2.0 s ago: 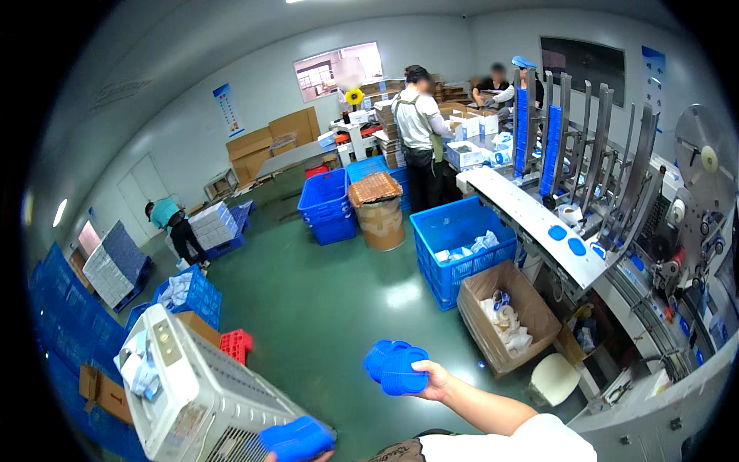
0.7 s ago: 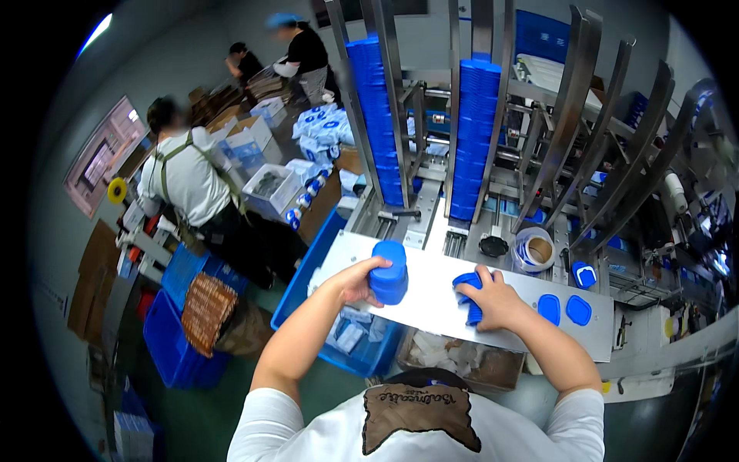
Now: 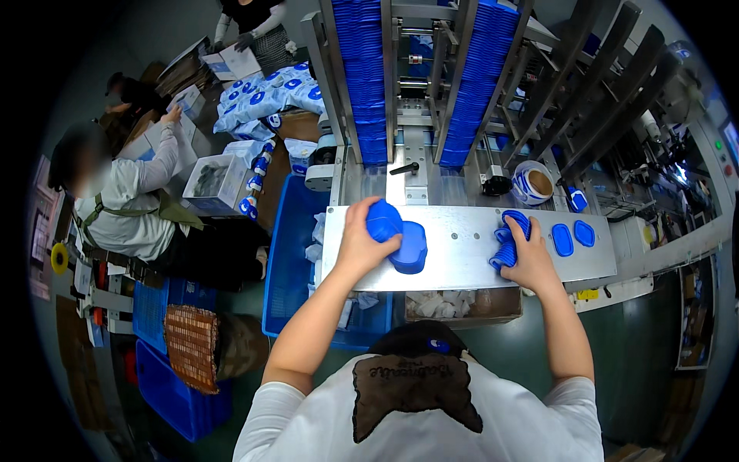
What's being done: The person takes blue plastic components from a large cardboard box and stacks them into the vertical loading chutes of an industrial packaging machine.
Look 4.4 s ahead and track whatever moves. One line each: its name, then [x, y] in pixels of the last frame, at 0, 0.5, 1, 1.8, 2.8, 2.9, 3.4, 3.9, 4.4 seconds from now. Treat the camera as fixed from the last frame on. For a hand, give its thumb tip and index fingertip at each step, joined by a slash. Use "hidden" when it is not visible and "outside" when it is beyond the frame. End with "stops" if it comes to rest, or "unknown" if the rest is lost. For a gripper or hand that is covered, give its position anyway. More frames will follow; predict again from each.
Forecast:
stack of blue plastic lids: [383, 221] [358, 244] stops
stack of blue plastic lids: [506, 254] [507, 256] [480, 268] outside hidden hidden hidden hidden hidden
stack of blue plastic lids: [513, 228] [511, 226] [513, 232] [513, 232] [504, 227] [495, 229] [476, 243] outside outside
left hand: [395, 239]/[376, 199] [381, 260]/[379, 216] [466, 288]/[471, 274] [365, 327]/[361, 324] [449, 316]/[452, 308] [460, 298]/[464, 287] [462, 267]/[462, 257] [379, 285]/[371, 286] [377, 332]/[375, 327]
right hand: [508, 271]/[509, 218] [508, 275]/[517, 223] [472, 279]/[484, 253] unknown

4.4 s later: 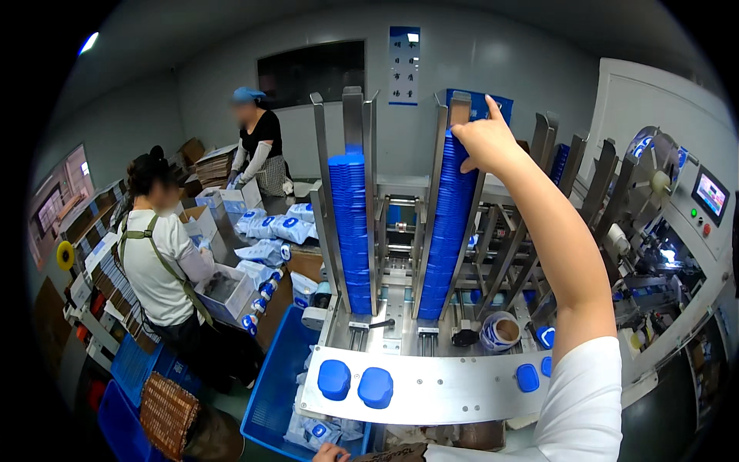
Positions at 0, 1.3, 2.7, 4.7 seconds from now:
stack of blue plastic lids: [334, 379] [334, 379] [334, 379] [366, 379]
stack of blue plastic lids: [375, 387] [391, 401] [344, 131] hidden
left hand: [348, 456]/[346, 452] [390, 387]/[385, 381] [374, 436]/[377, 431] [360, 392]/[356, 387]
right hand: [471, 172]/[458, 138] [405, 418]/[391, 390] [358, 138]/[355, 113] [372, 389]/[384, 343]

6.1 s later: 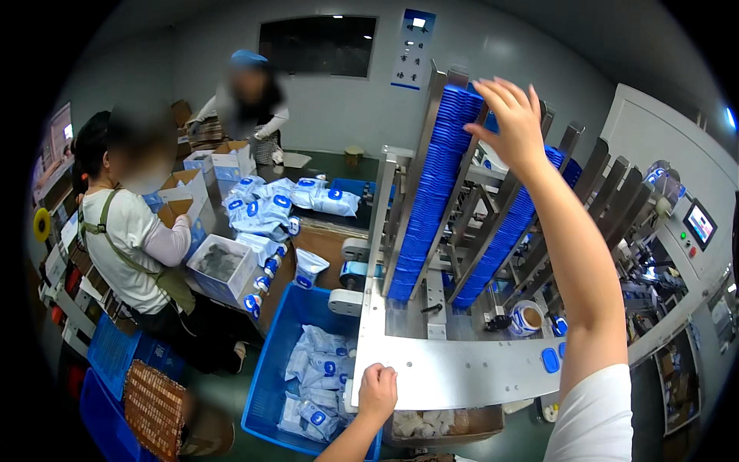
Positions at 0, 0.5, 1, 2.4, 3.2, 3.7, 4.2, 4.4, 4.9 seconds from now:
left hand: [396, 378]/[392, 374] [456, 458]/[453, 455] [458, 460]/[454, 455] unknown
right hand: [475, 122]/[477, 84] outside outside unknown

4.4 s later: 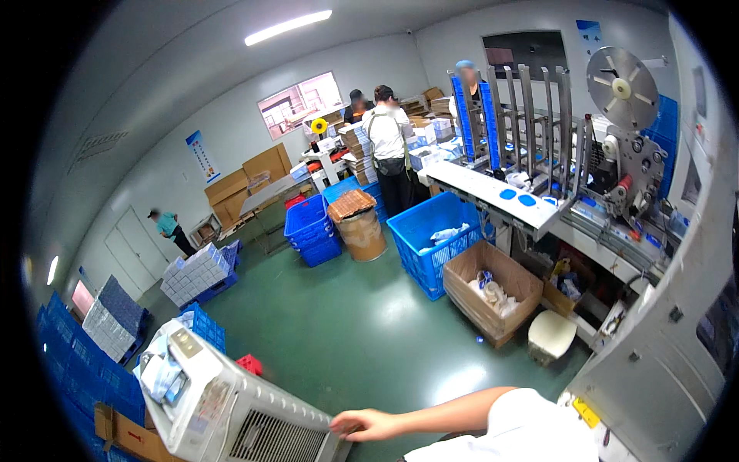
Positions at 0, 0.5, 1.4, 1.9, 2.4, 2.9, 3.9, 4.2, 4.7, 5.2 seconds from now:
stack of blue plastic lids: hidden [386, 316] [414, 119] [441, 169] [446, 170] [446, 170] [446, 170] [446, 170] [446, 170] [451, 175]
stack of blue plastic lids: hidden [401, 304] [483, 188] [473, 188] [475, 194] [479, 195] [478, 166] [486, 69] [499, 80] hidden
left hand: [306, 441]/[313, 426] [379, 314]/[390, 309] [423, 133]/[412, 109] [446, 169]/[450, 167] [434, 117]/[429, 107] [440, 138]/[440, 127] [469, 169]/[469, 167] [427, 171]/[425, 171] [443, 236]/[443, 235] [451, 182]/[452, 184]
right hand: [347, 438]/[329, 426] [403, 294]/[402, 297] [486, 179]/[483, 184] [477, 180]/[477, 183] [481, 187]/[482, 190] [486, 188]/[484, 190] [475, 172]/[487, 164] [492, 76]/[485, 63] [502, 90]/[498, 77] [468, 190]/[477, 191]

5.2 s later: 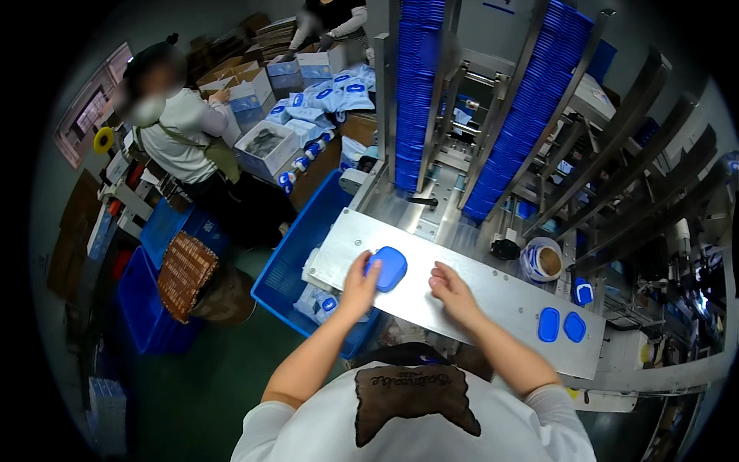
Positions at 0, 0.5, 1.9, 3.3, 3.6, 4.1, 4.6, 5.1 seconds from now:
stack of blue plastic lids: [387, 268] [391, 274] [368, 196] hidden hidden hidden hidden hidden
left hand: [376, 264]/[369, 252] [402, 284]/[388, 260] [326, 264]/[322, 263] [399, 398]/[404, 397] [444, 373]/[447, 367] outside unknown
right hand: [428, 283]/[435, 264] [405, 277]/[411, 254] [404, 222]/[372, 171] [435, 436]/[440, 429] outside outside outside outside

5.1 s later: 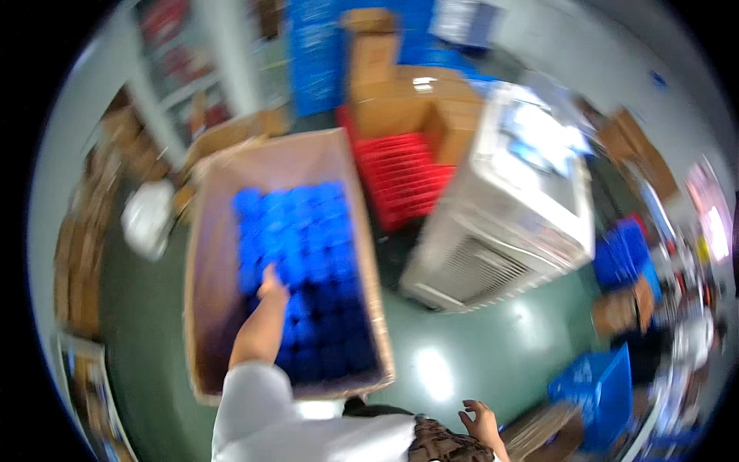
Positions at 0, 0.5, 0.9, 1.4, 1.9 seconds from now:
stack of blue plastic lids: hidden [467, 235] [612, 418] [635, 434] hidden
left hand: [269, 261]/[269, 280] [463, 253]/[442, 209] [615, 410]/[609, 403] [627, 432]/[631, 430] [634, 423]/[636, 422]
right hand: [459, 414]/[464, 403] [504, 410]/[524, 390] [603, 427]/[624, 418] [630, 435]/[641, 436] unknown

